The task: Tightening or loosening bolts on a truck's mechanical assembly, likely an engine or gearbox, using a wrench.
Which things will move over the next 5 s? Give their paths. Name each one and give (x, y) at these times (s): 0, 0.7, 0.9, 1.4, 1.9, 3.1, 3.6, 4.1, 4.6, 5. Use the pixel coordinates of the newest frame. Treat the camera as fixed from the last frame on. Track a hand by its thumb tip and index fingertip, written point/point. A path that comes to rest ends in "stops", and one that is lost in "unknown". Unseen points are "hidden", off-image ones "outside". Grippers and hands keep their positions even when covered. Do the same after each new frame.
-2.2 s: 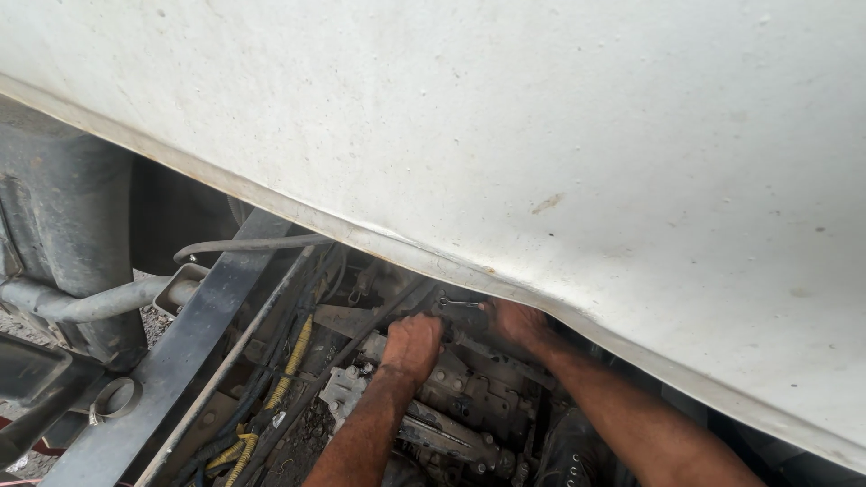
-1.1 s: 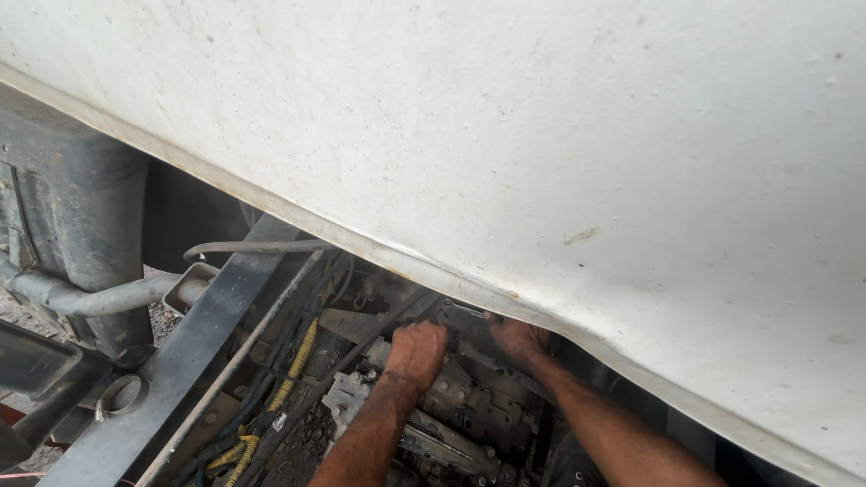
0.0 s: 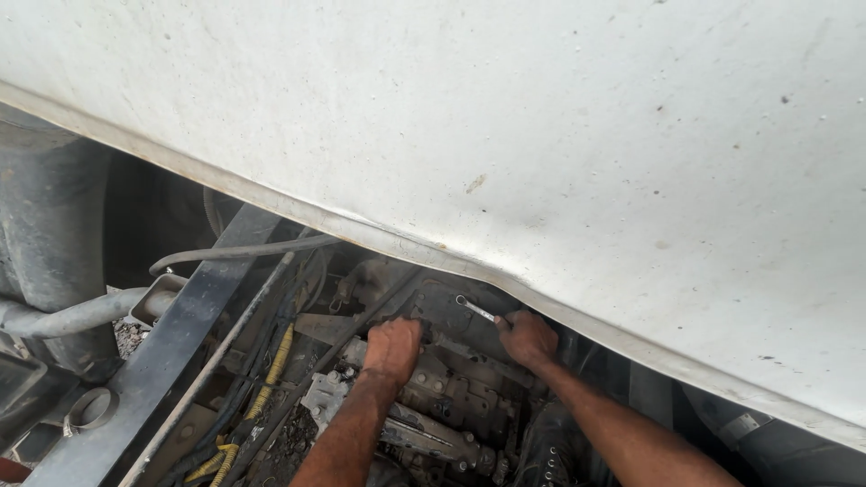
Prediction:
silver ring wrench: (486, 314) (492, 306) (490, 307) (491, 310) (489, 308) (434, 292) (439, 296) (423, 302) (435, 303) (442, 303)
left hand: (412, 346)/(406, 342) (419, 349)/(409, 341) (415, 348)/(406, 342) (416, 350)/(407, 345) (405, 347)/(407, 347) (402, 351)/(405, 346) (402, 351)/(404, 348) (430, 331)/(421, 317) (424, 329)/(406, 306) (419, 339)/(413, 304)
right hand: (493, 320)/(506, 322) (503, 294)/(505, 262) (502, 285)/(502, 258) (534, 278)/(520, 258) (500, 307)/(507, 283) (442, 281)/(447, 262) (452, 289)/(441, 263) (446, 281)/(434, 269) (456, 291)/(453, 257) (454, 304)/(461, 275)

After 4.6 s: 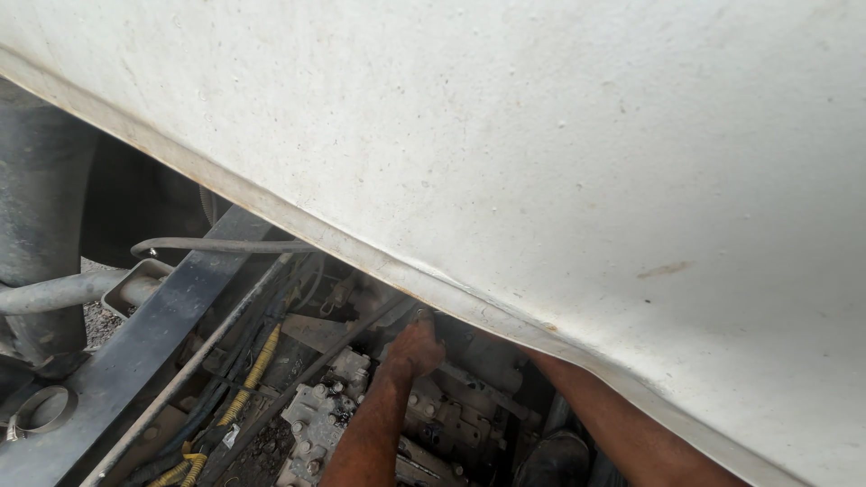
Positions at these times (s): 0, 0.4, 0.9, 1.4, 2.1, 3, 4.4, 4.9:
silver ring wrench: (455, 318) (458, 318) (440, 341) (461, 356) (504, 400) (520, 439) (516, 429) (509, 438)
left hand: (441, 344)/(424, 316) (433, 354)/(430, 314) (458, 352)/(438, 320) (452, 367)/(426, 329) (467, 400)/(448, 388) outside outside/(497, 483) outside/(483, 465)
right hand: (476, 307)/(481, 272) (471, 320)/(482, 290) (465, 352)/(476, 360) (470, 366)/(487, 391) (517, 395)/(521, 451) (529, 440)/outside (522, 456)/outside (512, 466)/outside

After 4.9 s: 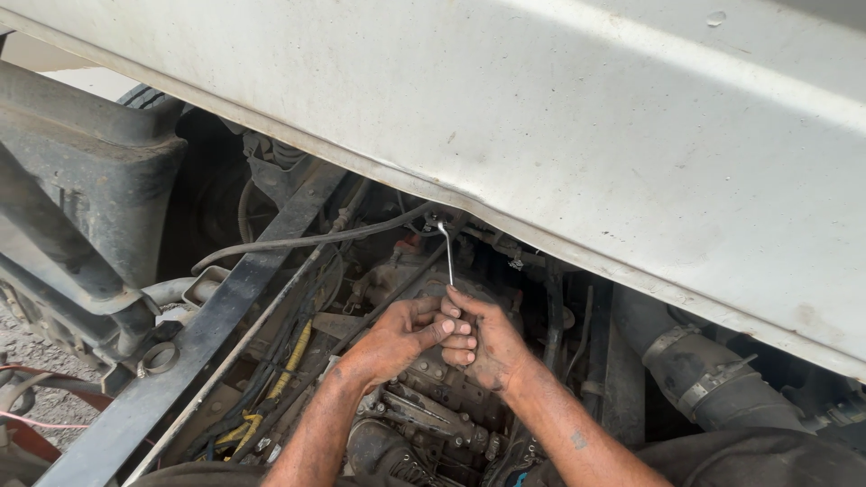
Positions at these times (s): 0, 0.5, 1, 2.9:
left hand: (450, 327)/(450, 309) (451, 334)/(449, 311) (445, 329)/(450, 306) (433, 302)/(437, 308)
right hand: (455, 287)/(461, 315) (455, 290)/(460, 314) (462, 287)/(467, 315) (452, 302)/(441, 286)

